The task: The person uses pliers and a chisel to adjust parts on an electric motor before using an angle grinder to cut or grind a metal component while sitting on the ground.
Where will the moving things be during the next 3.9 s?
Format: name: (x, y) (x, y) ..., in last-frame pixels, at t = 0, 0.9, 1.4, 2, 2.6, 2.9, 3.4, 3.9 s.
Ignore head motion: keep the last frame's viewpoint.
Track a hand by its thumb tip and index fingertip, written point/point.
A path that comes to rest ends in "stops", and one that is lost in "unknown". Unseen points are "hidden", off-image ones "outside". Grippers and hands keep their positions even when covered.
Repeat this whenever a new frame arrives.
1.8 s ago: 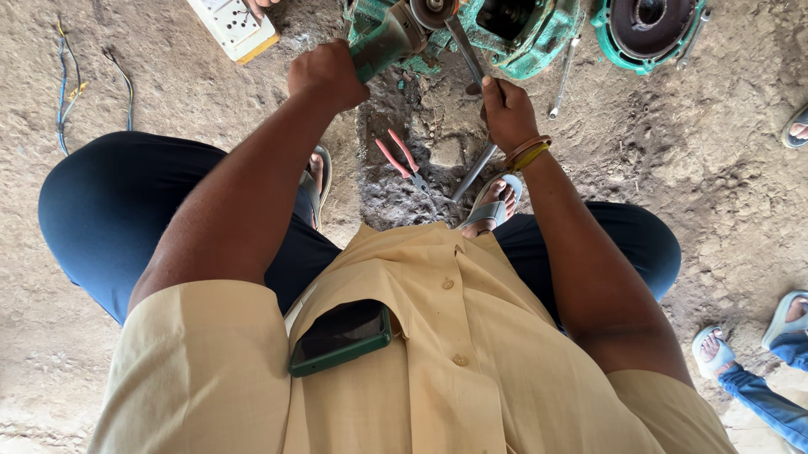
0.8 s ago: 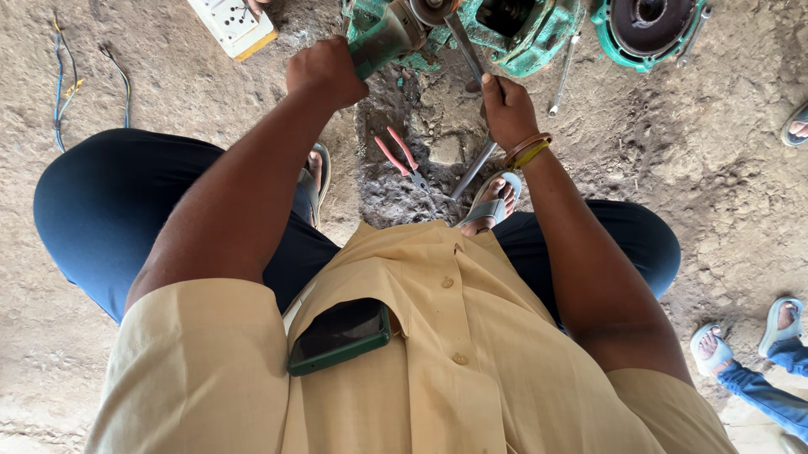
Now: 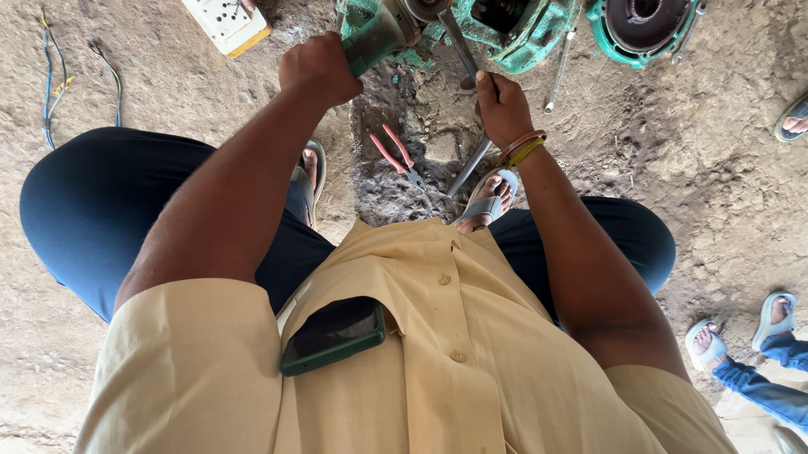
flat steel chisel: (468, 59) (468, 59) (467, 57) (467, 59) (492, 43) (509, 23) (532, 67) (491, 26)
right hand: (478, 74)/(465, 88) (477, 72)/(464, 87) (477, 71)/(470, 92) (477, 74)/(464, 87) (498, 68)/(506, 55) (508, 56)/(532, 33) (523, 77)/(553, 56) (508, 67)/(501, 54)

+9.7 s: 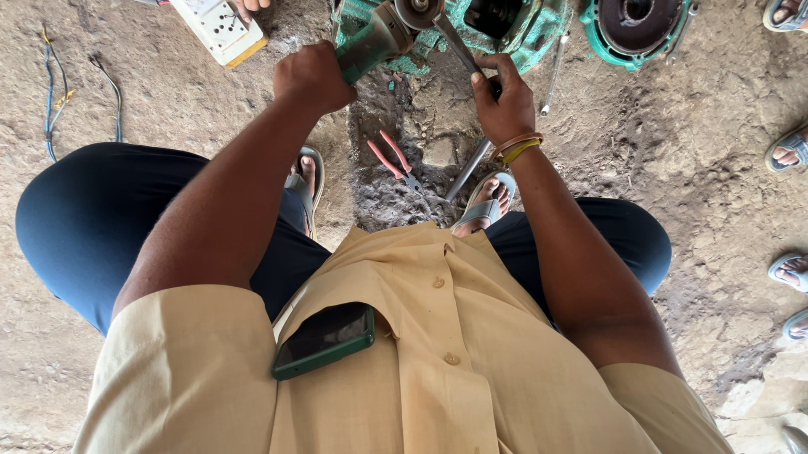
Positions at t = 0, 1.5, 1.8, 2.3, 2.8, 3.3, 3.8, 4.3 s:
flat steel chisel: (467, 57) (462, 59) (453, 65) (462, 61) stops

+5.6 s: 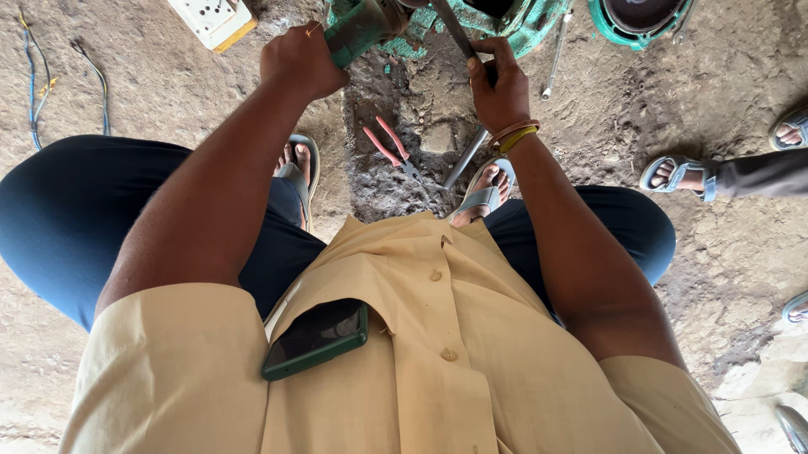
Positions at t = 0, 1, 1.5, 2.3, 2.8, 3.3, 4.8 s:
flat steel chisel: (465, 43) (488, 39) (475, 53) (469, 50) (456, 36) (463, 29) (463, 31)
right hand: (471, 61)/(475, 49) (494, 53)/(494, 51) (486, 80)/(471, 68) (482, 61)/(470, 58) (462, 53)/(459, 58) (471, 49)/(467, 51) (468, 51)/(463, 54)

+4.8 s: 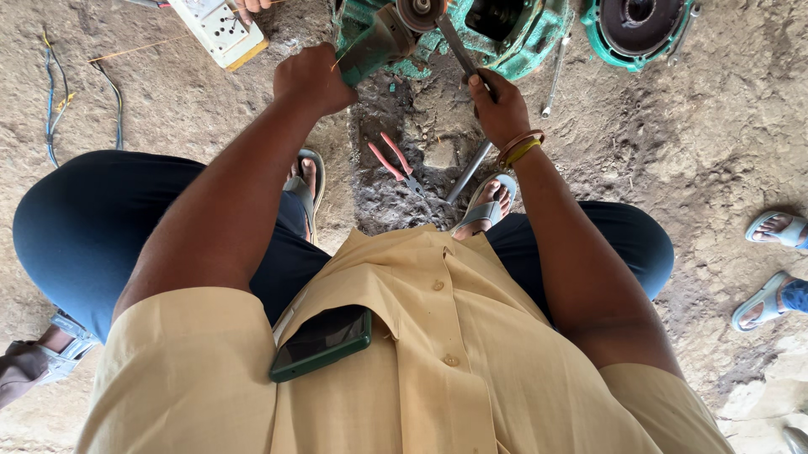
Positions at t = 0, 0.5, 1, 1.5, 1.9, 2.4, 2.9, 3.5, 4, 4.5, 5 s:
left hand: (347, 98)/(327, 69) (350, 97)/(327, 65) (349, 99)/(329, 68) (349, 96)/(328, 62) (350, 98)/(327, 65) (349, 91)/(331, 53) (348, 96)/(326, 64) stops

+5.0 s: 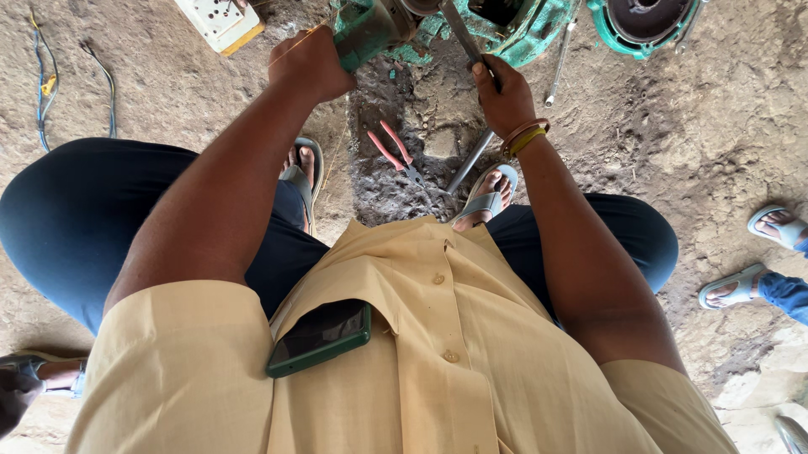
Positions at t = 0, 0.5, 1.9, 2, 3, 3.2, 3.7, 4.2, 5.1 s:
flat steel chisel: (468, 44) (468, 43) (467, 43) (467, 44) (467, 46) (467, 47) (470, 50) (490, 38) (489, 77)
right hand: (475, 66)/(473, 65) (474, 66)/(474, 61) (474, 66)/(470, 64) (474, 66)/(469, 66) (472, 66)/(468, 67) (471, 67)/(467, 68) (476, 65)/(470, 74) (496, 56)/(473, 60) (504, 91)/(472, 89)

